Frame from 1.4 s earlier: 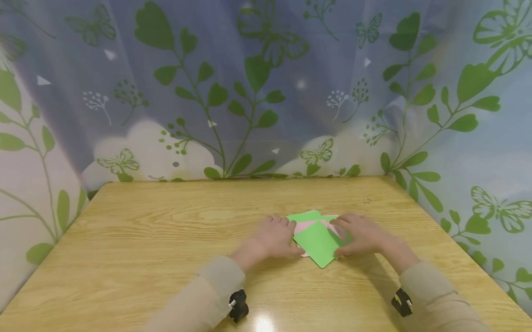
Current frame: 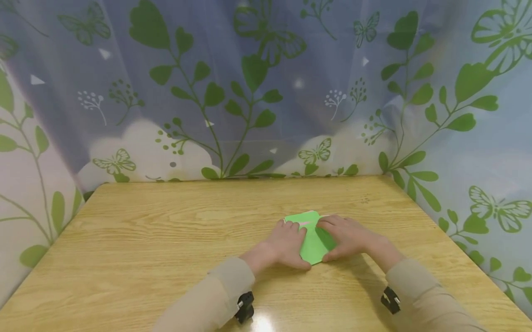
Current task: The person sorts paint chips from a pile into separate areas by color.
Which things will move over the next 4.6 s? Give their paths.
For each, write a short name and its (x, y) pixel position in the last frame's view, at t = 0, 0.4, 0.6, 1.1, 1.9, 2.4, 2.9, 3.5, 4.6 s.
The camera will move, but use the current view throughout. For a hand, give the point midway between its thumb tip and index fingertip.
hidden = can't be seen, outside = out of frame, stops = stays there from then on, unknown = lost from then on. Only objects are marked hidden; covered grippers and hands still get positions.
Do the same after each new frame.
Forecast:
green paint chip: (313, 243) (308, 242) (302, 241) (288, 239) (260, 230) (238, 228) (219, 230) (212, 232) (217, 226)
left hand: (305, 243) (297, 242) (292, 242) (281, 241) (252, 231) (232, 228) (213, 228) (208, 230) (217, 222)
right hand: (317, 238) (310, 237) (306, 236) (293, 237) (269, 227) (250, 224) (234, 225) (226, 228) (237, 215)

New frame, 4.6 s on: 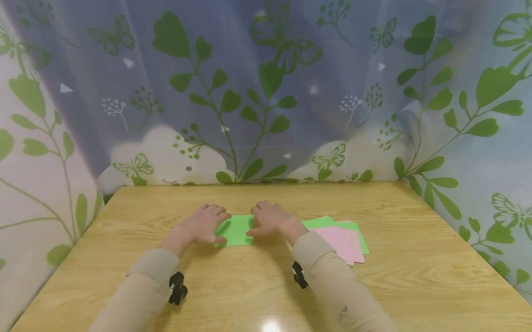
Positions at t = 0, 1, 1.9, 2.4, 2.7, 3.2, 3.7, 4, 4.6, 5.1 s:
pink paint chip: (332, 242) (332, 242) (332, 246) (332, 245) (331, 243) (329, 245) (332, 247) (329, 245) (304, 238) (276, 241)
left hand: (232, 225) (280, 226) (314, 246) (316, 244) (317, 241) (318, 242) (323, 244) (319, 245) (293, 239) (267, 243)
right hand: (251, 219) (312, 222) (330, 240) (330, 241) (330, 242) (329, 242) (330, 245) (328, 244) (307, 237) (282, 241)

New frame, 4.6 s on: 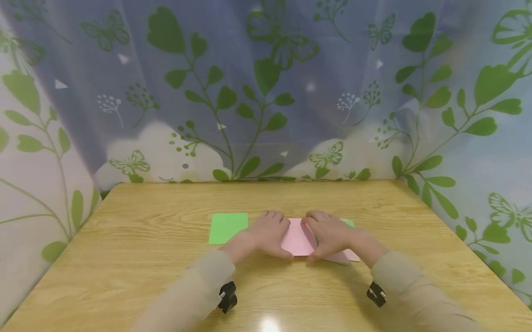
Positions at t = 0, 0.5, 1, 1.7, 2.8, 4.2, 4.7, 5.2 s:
pink paint chip: (298, 237) (269, 240) (249, 251) (230, 266) (226, 262) (219, 261) stops
green paint chip: (316, 222) (316, 222) (316, 222) (316, 222) (316, 222) (316, 222) (316, 222) (320, 239)
left hand: (289, 237) (262, 242) (243, 252) (229, 263) (225, 257) (268, 228) (296, 232) (311, 238)
right hand: (303, 236) (277, 239) (257, 248) (243, 261) (239, 258) (304, 228) (324, 232) (321, 234)

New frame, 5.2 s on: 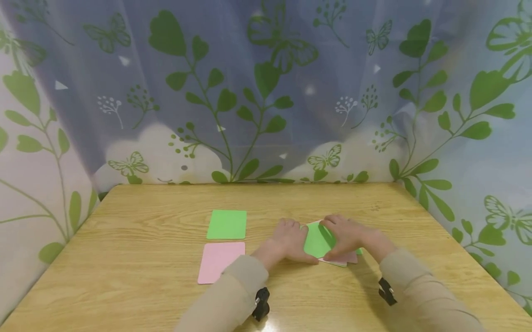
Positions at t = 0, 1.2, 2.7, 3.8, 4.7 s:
green paint chip: (318, 240) (308, 237) (232, 219) (227, 224) (228, 226)
left hand: (309, 240) (301, 235) (227, 218) (223, 223) (225, 217)
right hand: (319, 236) (310, 235) (242, 219) (234, 223) (244, 215)

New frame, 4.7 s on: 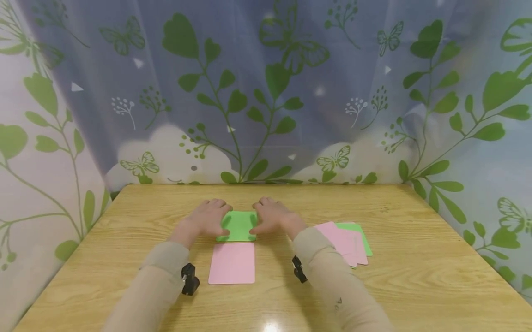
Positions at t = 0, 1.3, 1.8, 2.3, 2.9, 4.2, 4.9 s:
pink paint chip: (332, 238) (332, 238) (327, 242) (327, 242) (327, 242) (322, 238) (280, 237)
left hand: (234, 217) (292, 227) (315, 242) (318, 239) (318, 239) (313, 237) (272, 237)
right hand: (253, 215) (320, 230) (326, 237) (326, 239) (326, 241) (323, 236) (288, 237)

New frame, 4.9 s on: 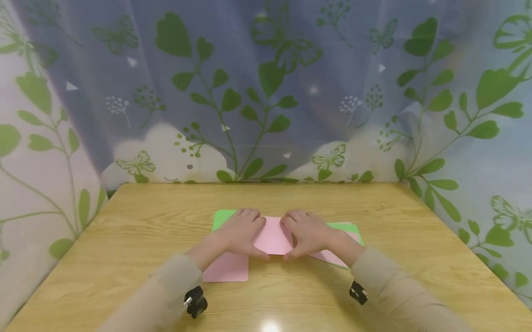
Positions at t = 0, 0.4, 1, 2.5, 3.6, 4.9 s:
pink paint chip: (273, 235) (250, 245) (231, 259) (229, 263) stops
left hand: (266, 236) (244, 247) (228, 257) (225, 260) (268, 237) (318, 241)
right hand: (282, 235) (262, 245) (245, 257) (241, 259) (292, 235) (328, 242)

